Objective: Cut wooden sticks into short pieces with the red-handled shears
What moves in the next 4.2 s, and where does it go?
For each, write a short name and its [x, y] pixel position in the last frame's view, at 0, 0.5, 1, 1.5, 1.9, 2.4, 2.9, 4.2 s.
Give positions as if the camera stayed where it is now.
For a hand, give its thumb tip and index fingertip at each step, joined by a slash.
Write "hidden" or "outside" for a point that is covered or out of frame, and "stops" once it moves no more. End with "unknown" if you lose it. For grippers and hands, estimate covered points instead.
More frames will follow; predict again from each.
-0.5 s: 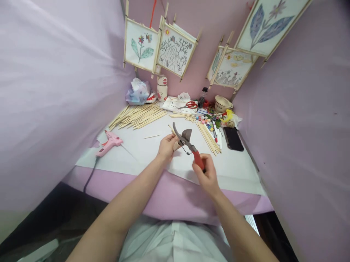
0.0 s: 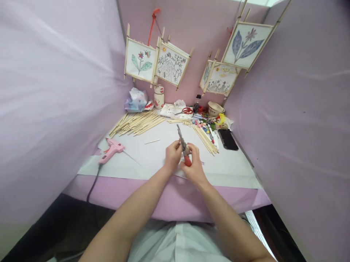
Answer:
red-handled shears: [184, 148] [198, 153] [190, 153] [193, 153] [208, 142] [202, 137] [201, 135] [185, 150]
short wooden stick: [178, 144] [181, 143] [182, 144] [184, 145] [178, 144] [174, 143] [175, 142] [179, 98]
left hand: [184, 144]/[185, 146] [182, 147]/[183, 148] [181, 147]/[184, 148] [183, 148]/[186, 149] [181, 146]/[183, 147] [178, 139]/[176, 141] [178, 140]/[177, 139] [183, 102]/[182, 100]
right hand: [183, 163]/[184, 147] [205, 168]/[208, 152] [196, 167]/[201, 154] [201, 165]/[202, 160] [205, 153]/[208, 149] [196, 146]/[198, 144] [195, 144]/[196, 142] [193, 159]/[193, 148]

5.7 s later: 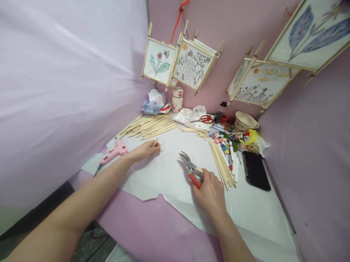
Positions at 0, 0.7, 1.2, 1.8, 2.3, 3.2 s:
short wooden stick: [155, 144] [158, 154] [159, 151] [159, 156] stops
thin wooden stick: [156, 148] [160, 155] [160, 151] [160, 157] stops
left hand: [162, 149]/[158, 149] [164, 145]/[163, 149] [164, 152]/[166, 147] [164, 156]/[164, 162] [164, 157]/[163, 161] [164, 159]/[163, 164]

